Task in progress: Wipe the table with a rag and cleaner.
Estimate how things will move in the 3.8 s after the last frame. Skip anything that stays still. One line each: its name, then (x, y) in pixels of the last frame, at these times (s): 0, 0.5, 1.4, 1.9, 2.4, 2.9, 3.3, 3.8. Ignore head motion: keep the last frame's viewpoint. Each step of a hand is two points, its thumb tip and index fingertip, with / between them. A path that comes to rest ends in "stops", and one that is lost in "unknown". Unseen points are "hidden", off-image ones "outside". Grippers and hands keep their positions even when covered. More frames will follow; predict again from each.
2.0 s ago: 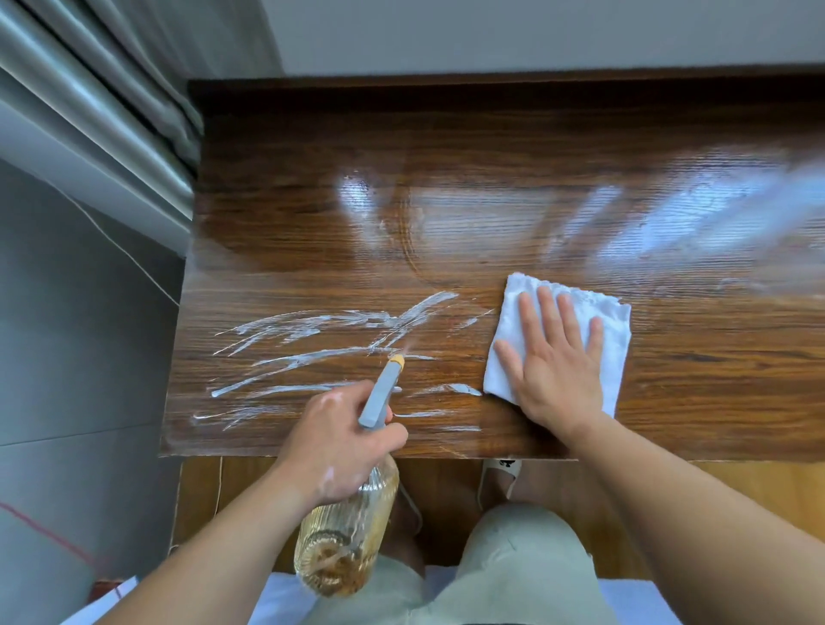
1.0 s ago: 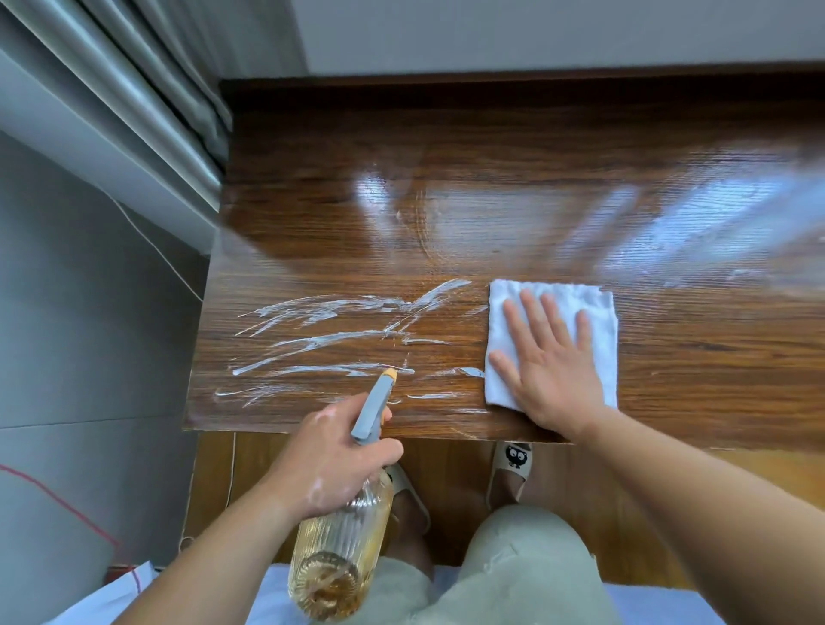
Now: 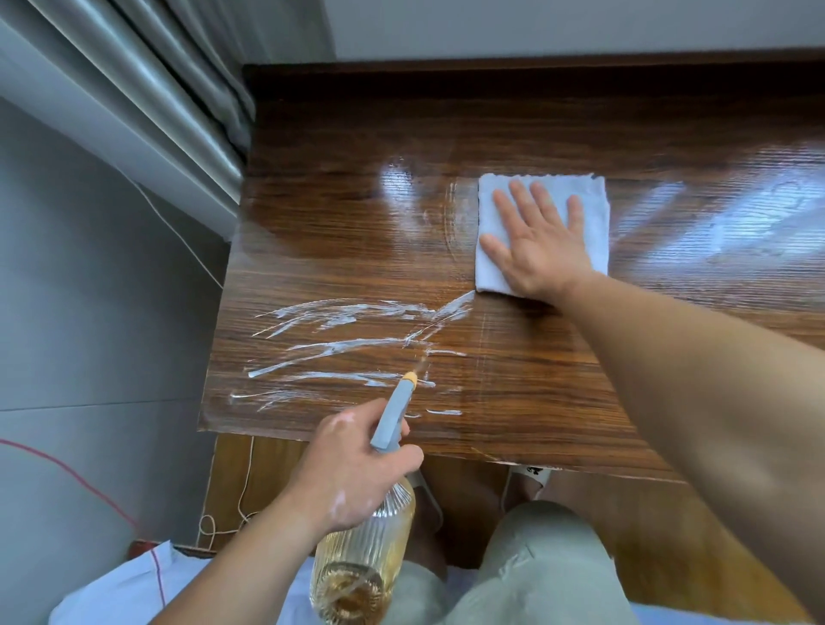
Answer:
clear amber spray bottle: (369, 526) (357, 549) (349, 535) (307, 564) (246, 565) (212, 556) (216, 544) (252, 532)
white cleaning rag: (543, 237) (512, 330) (523, 256) (534, 267) (568, 402) (483, 413) (480, 414) (546, 280)
left hand: (416, 450)/(401, 443) (409, 469)/(402, 445) (399, 458)/(392, 436) (368, 493)/(363, 471) (316, 504)/(325, 466) (283, 497)/(295, 463) (288, 487)/(301, 453) (321, 472)/(310, 461)
right hand: (488, 233)/(503, 194) (466, 352)/(455, 304) (476, 272)/(473, 230) (480, 265)/(497, 223) (520, 381)/(558, 345) (441, 378)/(496, 354) (436, 427)/(449, 369) (498, 263)/(537, 229)

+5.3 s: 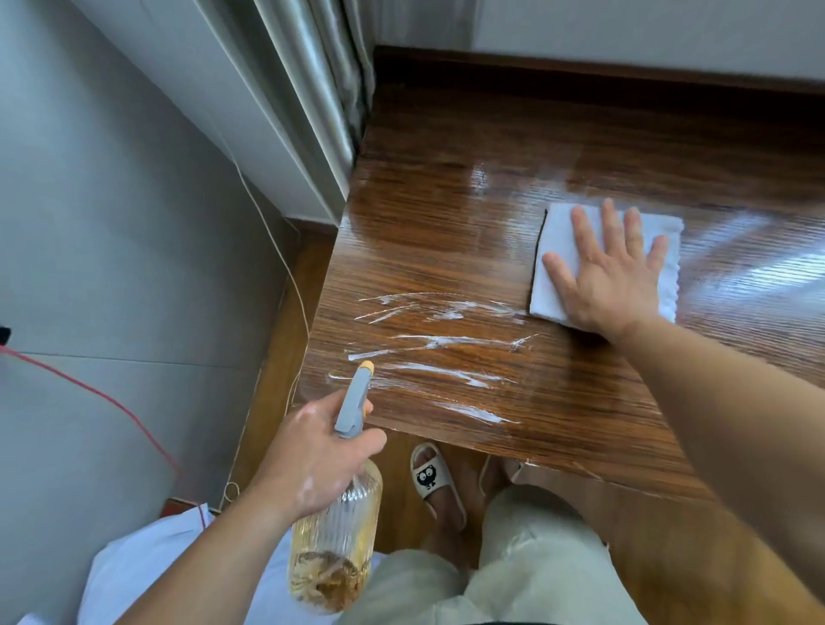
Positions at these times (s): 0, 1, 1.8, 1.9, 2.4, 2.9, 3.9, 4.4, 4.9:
clear amber spray bottle: (339, 509) (336, 559) (337, 527) (333, 531) (318, 534) (319, 521) (301, 537) (282, 550) (251, 575)
white cleaning rag: (606, 265) (568, 409) (549, 252) (544, 270) (488, 397) (474, 262) (449, 375) (427, 234) (365, 352)
left hand: (378, 432)/(372, 423) (410, 503)/(391, 489) (394, 462)/(390, 438) (388, 467)/(386, 442) (373, 469)/(371, 443) (372, 454)/(370, 425) (344, 466)/(345, 437) (321, 479)/(321, 452) (290, 502)/(295, 464)
right hand: (553, 253)/(583, 213) (510, 398)/(545, 348) (494, 240)/(522, 201) (486, 261)/(510, 219) (431, 390)/(460, 341) (421, 253)/(448, 212) (398, 394)/(396, 340) (373, 230)/(395, 189) (310, 355)/(333, 304)

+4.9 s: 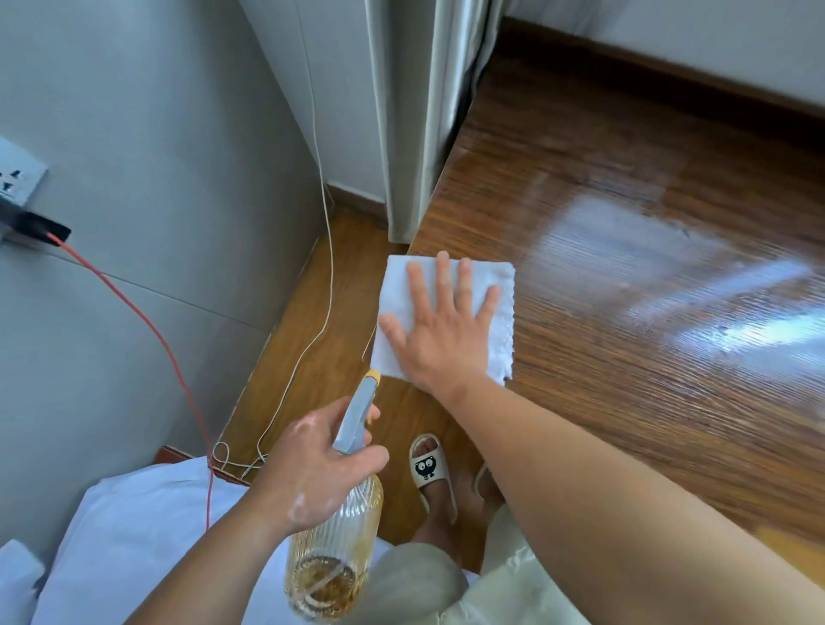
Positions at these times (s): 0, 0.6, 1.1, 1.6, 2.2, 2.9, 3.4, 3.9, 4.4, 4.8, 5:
clear amber spray bottle: (336, 518) (397, 515) (526, 504) (662, 511) (793, 505) outside outside outside outside outside (784, 520)
white cleaning rag: (445, 320) (561, 386) (778, 458) outside outside outside outside outside outside outside outside
left hand: (381, 451)/(383, 415) (460, 453)/(458, 415) (613, 460)/(611, 428) (788, 483)/(768, 434) outside outside outside outside outside outside outside
right hand: (390, 312)/(418, 266) (502, 380)/(525, 328) (711, 434)/(741, 384) outside outside outside outside outside outside outside outside

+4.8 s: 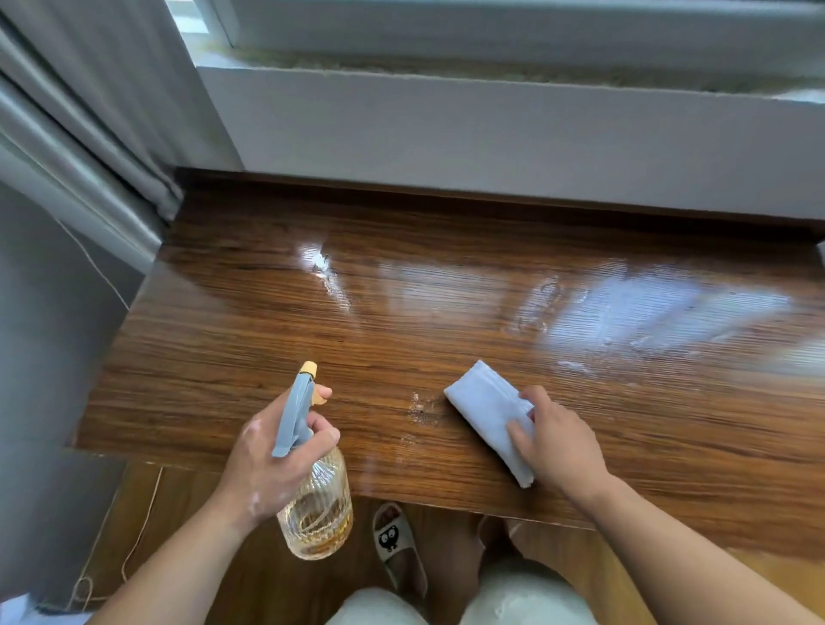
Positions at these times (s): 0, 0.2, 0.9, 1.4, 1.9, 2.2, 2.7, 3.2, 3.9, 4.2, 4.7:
clear amber spray bottle: (312, 482) (313, 489) (305, 511) (341, 500) (515, 436) (618, 386) (700, 277) (736, 246) (732, 240) stops
white cleaning rag: (494, 417) (484, 408) (402, 446) (566, 431) (698, 420) (755, 384) (780, 317) (790, 281) (789, 285) (819, 296) (792, 293)
left hand: (334, 434)/(332, 414) (336, 439)/(331, 424) (328, 467)/(332, 435) (375, 457)/(378, 424) (568, 401)/(559, 367) (676, 348)/(669, 317) (775, 235)/(744, 207) (821, 208)/(765, 183) (746, 332)/(742, 300) (781, 302)/(790, 291) (787, 318)/(780, 288)
right hand: (515, 423)/(520, 401) (479, 433)/(464, 395) (381, 481)/(366, 437) (545, 438)/(549, 400) (679, 430)/(673, 394) (737, 389)/(731, 355) (767, 333)/(753, 297) (787, 296)/(759, 269) (790, 314)/(790, 282) (791, 360)/(774, 346) (814, 326)/(810, 295)

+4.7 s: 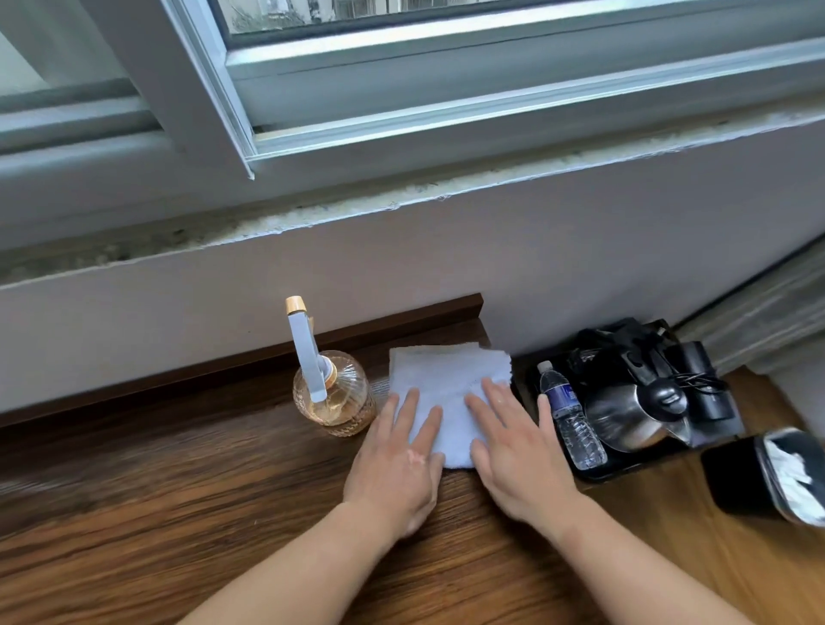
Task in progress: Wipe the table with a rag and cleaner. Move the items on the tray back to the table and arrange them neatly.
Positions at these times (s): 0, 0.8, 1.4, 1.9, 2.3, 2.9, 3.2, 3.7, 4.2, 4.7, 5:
clear amber spray bottle: (329, 385) (329, 385) (342, 363) (343, 372) stops
white cleaning rag: (449, 402) (438, 382) stops
left hand: (440, 448)/(435, 400) (399, 482)/(379, 441) (363, 412)/(326, 351) (335, 441)/(313, 399) (294, 587)/(273, 500) outside/(423, 605) outside outside (720, 521)/(679, 538) (747, 549)/(679, 539) (704, 501)/(639, 488)
right hand: (476, 440)/(470, 394) (464, 421)/(471, 371) (450, 450)/(462, 399) (474, 490)/(492, 430) outside/(636, 608) outside outside outside outside outside outside

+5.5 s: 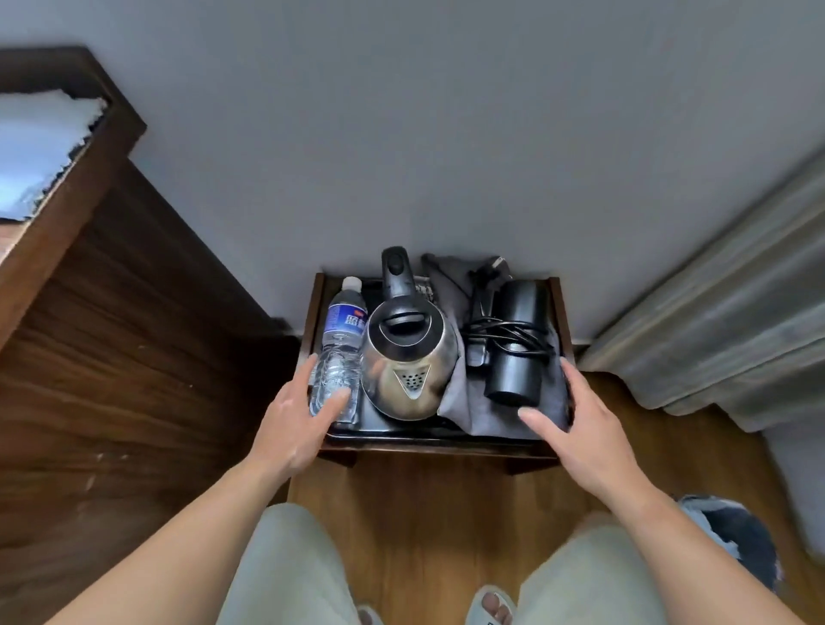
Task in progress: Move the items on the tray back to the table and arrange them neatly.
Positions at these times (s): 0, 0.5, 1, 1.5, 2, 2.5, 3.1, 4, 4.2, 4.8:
black tray with kettle, water bottle and hair dryer: (438, 365) (435, 368) (438, 369) (496, 297) hidden hidden hidden hidden outside outside
left hand: (348, 388)/(315, 351) (357, 366)/(326, 325) (346, 370)/(313, 327) (225, 340)/(107, 200) unknown
right hand: (522, 409)/(562, 355) (490, 404)/(526, 352) (497, 420)/(536, 364) outside unknown

